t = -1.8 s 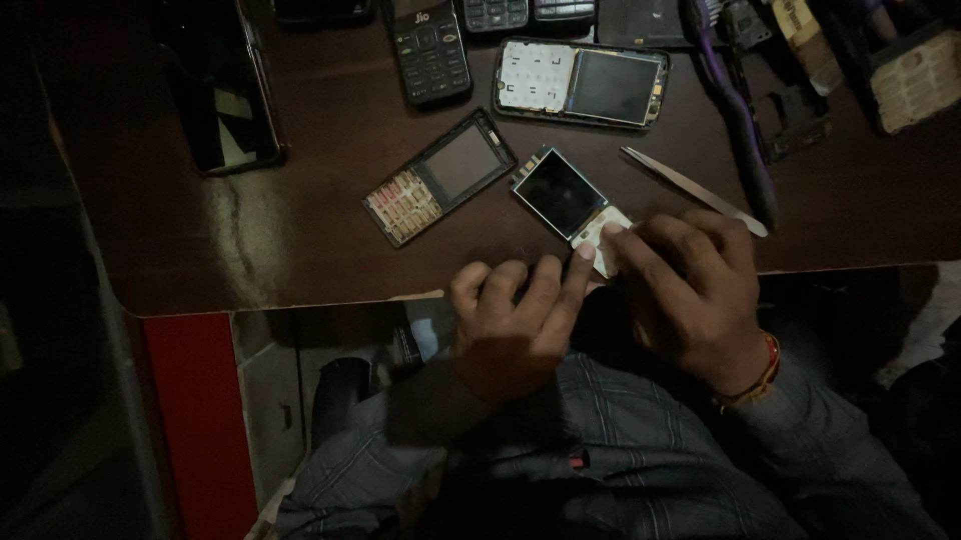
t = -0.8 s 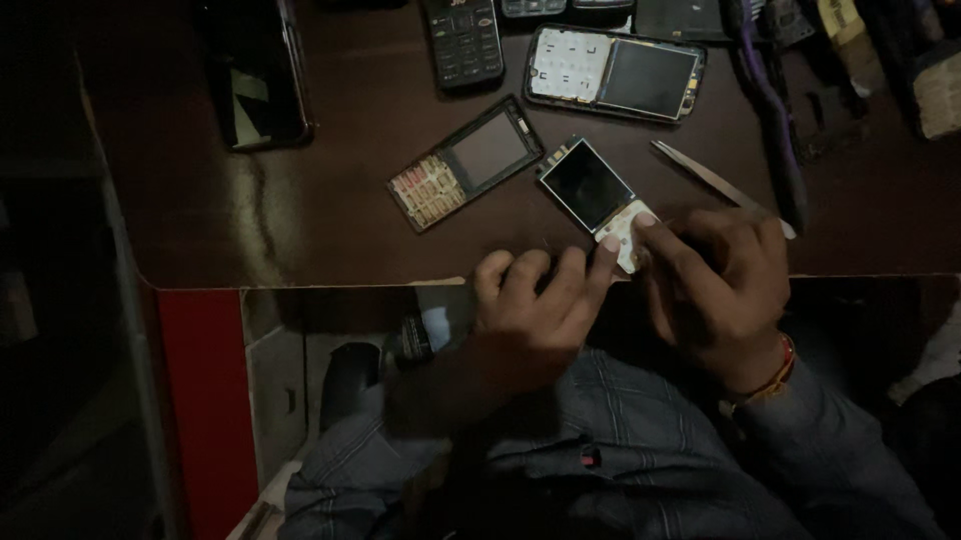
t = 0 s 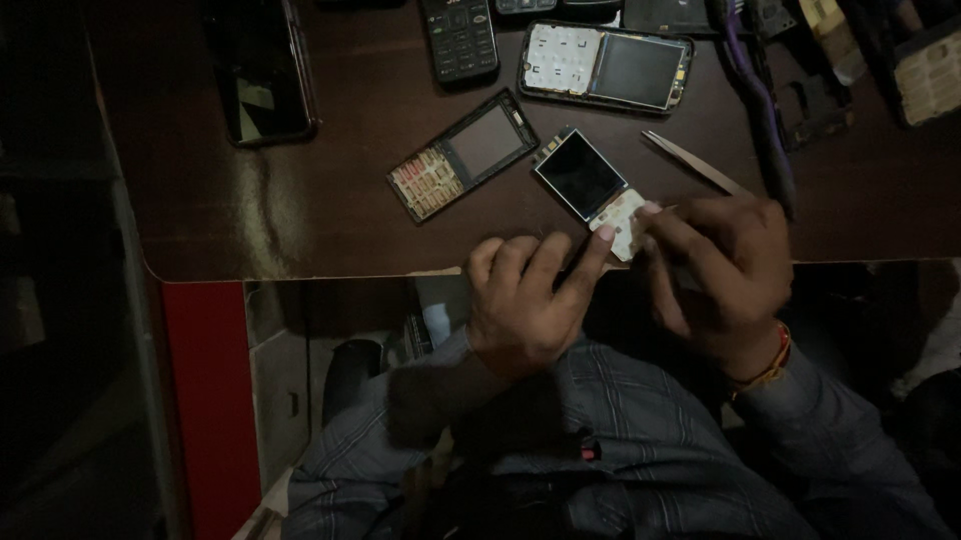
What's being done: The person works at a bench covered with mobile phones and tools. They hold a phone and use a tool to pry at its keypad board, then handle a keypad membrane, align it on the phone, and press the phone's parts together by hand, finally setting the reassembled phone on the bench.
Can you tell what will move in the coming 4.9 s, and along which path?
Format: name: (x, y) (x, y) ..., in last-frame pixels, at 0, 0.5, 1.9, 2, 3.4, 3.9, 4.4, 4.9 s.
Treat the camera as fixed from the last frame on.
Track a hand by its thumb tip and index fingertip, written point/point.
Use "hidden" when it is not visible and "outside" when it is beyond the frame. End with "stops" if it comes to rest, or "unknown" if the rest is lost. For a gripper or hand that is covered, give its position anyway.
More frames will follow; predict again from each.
black phone front housing with keypad: (463, 156) (463, 156) (655, 284) (660, 288) (739, 176) (740, 148) (748, 159) (748, 159)
left hand: (601, 269)/(607, 234) (512, 216)/(481, 163) (637, 363)/(602, 277) (649, 371)/(610, 280) (507, 191)/(503, 160) (520, 159)/(513, 153) (538, 155)/(522, 154) (542, 149)/(519, 153)
right hand: (653, 239)/(655, 218) (666, 242)/(680, 209) (662, 346)/(674, 246) (663, 334)/(672, 254) (705, 220)/(766, 170) (708, 200)/(744, 156) (622, 254)/(611, 209) (610, 260)/(605, 217)

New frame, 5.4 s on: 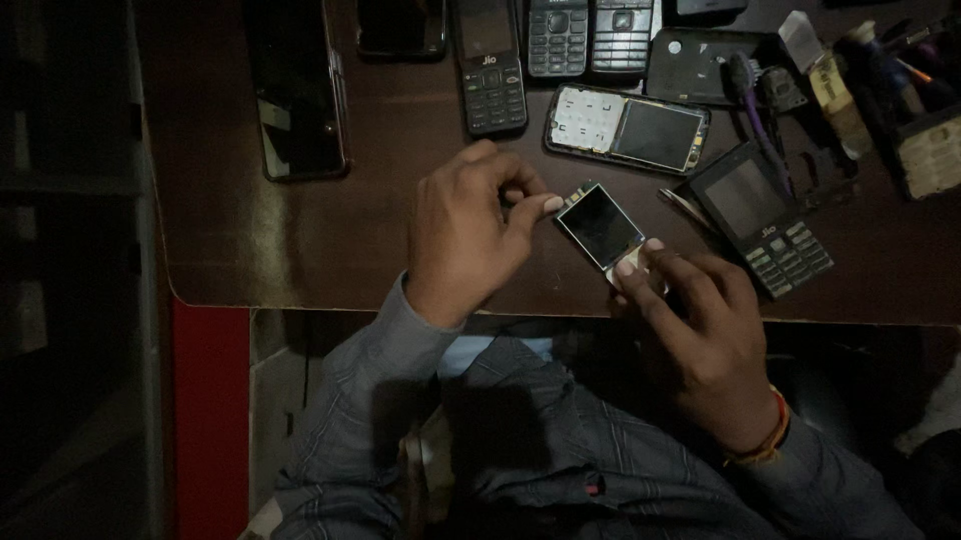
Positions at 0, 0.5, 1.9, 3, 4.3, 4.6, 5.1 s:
black phone front housing with keypad: (760, 220) (760, 220) (760, 220) (751, 212) (613, 240) stops
left hand: (553, 194)/(531, 198) (550, 201)/(537, 201) (540, 251)/(549, 202) (504, 259)/(524, 206) (499, 241)/(518, 212) (500, 240)/(516, 213) (511, 236)/(519, 212)
right hand: (619, 306)/(622, 266) (622, 305)/(623, 268) (619, 305)/(622, 267) (742, 269)/(789, 231) (611, 293)/(631, 239) (612, 294)/(637, 240) (614, 305)/(635, 247)

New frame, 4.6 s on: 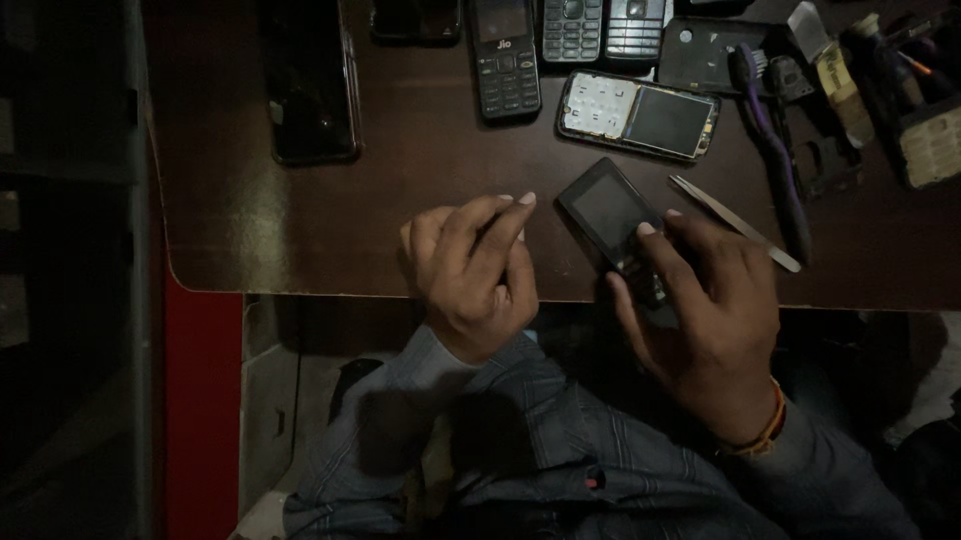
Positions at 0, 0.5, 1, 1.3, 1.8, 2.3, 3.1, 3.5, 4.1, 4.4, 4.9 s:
phone circuit board with screen: hidden hidden hidden hidden (631, 248) (629, 262) (617, 274) (609, 269) (543, 238) (550, 234) (550, 229)
black phone front housing with keypad: (625, 229) (626, 233) (624, 233) (629, 256) (632, 240) (631, 244) (618, 254) (609, 255) (540, 234) (547, 232) (546, 229)
metal tweezers: (734, 222) (734, 222) (734, 222) (734, 222) (734, 222) (734, 222) (734, 222) (734, 222) (734, 222) (734, 222) (710, 185)
left hand: (509, 226)/(527, 198) (521, 222)/(530, 198) (545, 233)/(550, 208) (569, 255)/(543, 203) (579, 258)/(583, 201) (600, 280)/(604, 230) (600, 270)/(601, 249) (602, 277)/(583, 224) (536, 243)/(527, 208) (547, 241)/(534, 200) (540, 243)/(520, 184)
right hand: (619, 282)/(646, 227) (621, 293)/(644, 234) (626, 270)/(665, 218) (675, 269)/(693, 241) (719, 294)/(754, 253) (704, 271)/(705, 247) (682, 273)/(685, 253) (678, 272)/(683, 221) (834, 217)/(860, 176) (736, 243)/(747, 212) (726, 217)/(745, 205)

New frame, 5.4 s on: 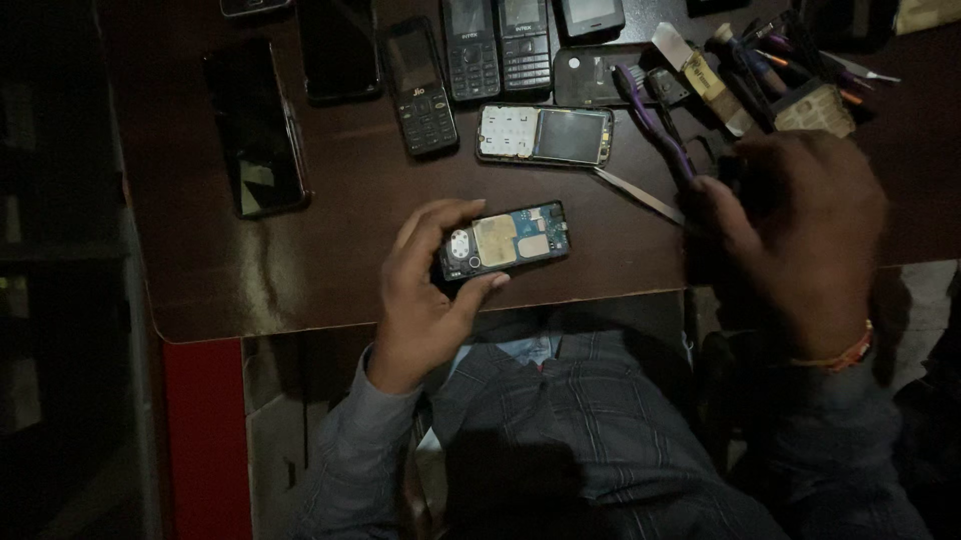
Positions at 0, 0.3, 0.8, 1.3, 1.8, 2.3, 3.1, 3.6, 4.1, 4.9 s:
phone circuit board with screen: (506, 240) (516, 241) (523, 240) (520, 240) (515, 242) (516, 241) (515, 242) (518, 246) (525, 253) (517, 254)
dark phone rear frame: (695, 125) (694, 123) (703, 117) (611, 179) (512, 241) (513, 241) (514, 241) (516, 240) (522, 244) (516, 251)
left hand: (502, 276)/(481, 212) (507, 277)/(498, 228) (504, 272)/(507, 234) (489, 277)/(469, 198) (483, 289)/(462, 207) (480, 273)/(468, 210) (480, 269)/(471, 217) (475, 262)/(475, 237) (480, 260)/(467, 268) (479, 273)/(477, 217)
right hand: (712, 188)/(754, 160) (704, 170)/(736, 154) (713, 152)/(739, 144) (660, 235)/(682, 189) (570, 272)/(563, 224) (569, 273)/(565, 214) (576, 269)/(569, 209) (602, 276)/(569, 220) (617, 271)/(588, 220) (573, 277)/(569, 213)

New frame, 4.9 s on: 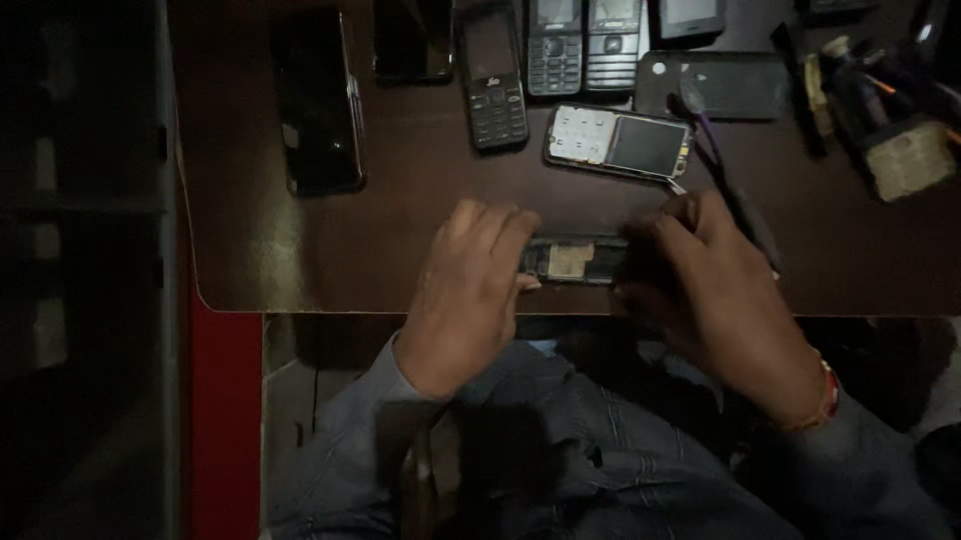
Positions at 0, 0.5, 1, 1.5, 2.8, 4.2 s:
phone circuit board with screen: (571, 261) (583, 268) (594, 275) (565, 246) (576, 234) (585, 238)
black phone front housing with keypad: (574, 243) (611, 262) (606, 253) hidden hidden hidden
dark phone rear frame: (575, 261) (610, 270) (601, 274) (568, 246) (582, 237) (592, 239)
purple toothbrush: (721, 171) (721, 171) (721, 171) (721, 171) (809, 146) (805, 144)
metal tweezers: (680, 191) (680, 191) (680, 191) (680, 191) (680, 191) (755, 194)
left hand: (528, 276)/(535, 220) (551, 272)/(547, 253) (554, 266)/(554, 230) (532, 247)/(522, 194) (541, 256)/(535, 201) (547, 257)/(564, 201)
right hand: (626, 292)/(632, 225) (660, 283)/(671, 263) (663, 282)/(658, 248) (917, 381)/outside (813, 199)/(830, 195) (763, 227)/(785, 216)

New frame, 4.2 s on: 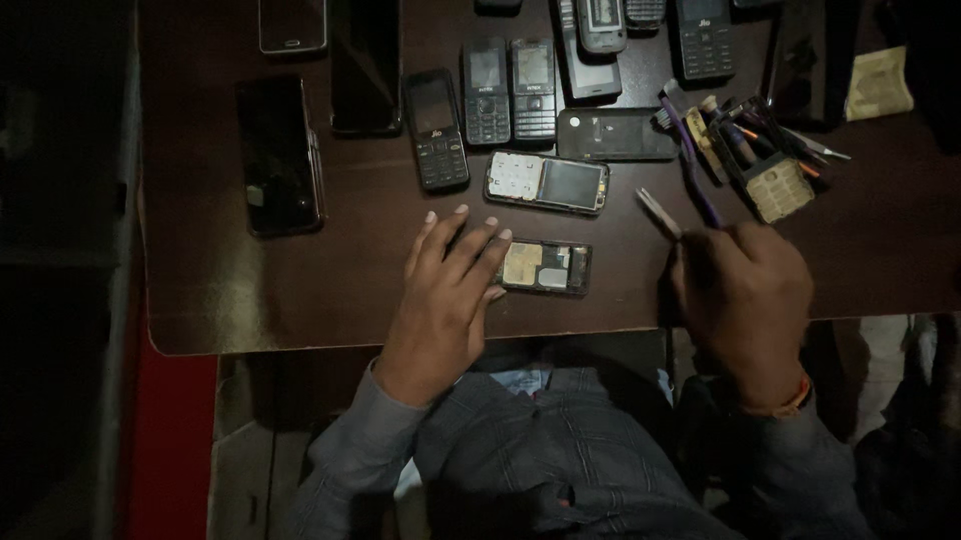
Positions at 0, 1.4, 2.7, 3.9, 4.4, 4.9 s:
phone circuit board with screen: (529, 266) (556, 298) (555, 263) stops
dark phone rear frame: (535, 266) (557, 298) (556, 265) stops
metal tweezers: (665, 219) (687, 230) stops
left hand: (497, 285)/(508, 232) (523, 321)/(522, 255) (590, 386)/(568, 268) (535, 306)/(514, 239) (572, 372)/(580, 334) (544, 346)/(457, 292)
right hand: (680, 250)/(695, 239) (611, 311)/(598, 269) (575, 312)/(591, 244) (561, 307)/(594, 242) (580, 349)/(592, 297) (641, 307)/(792, 253)

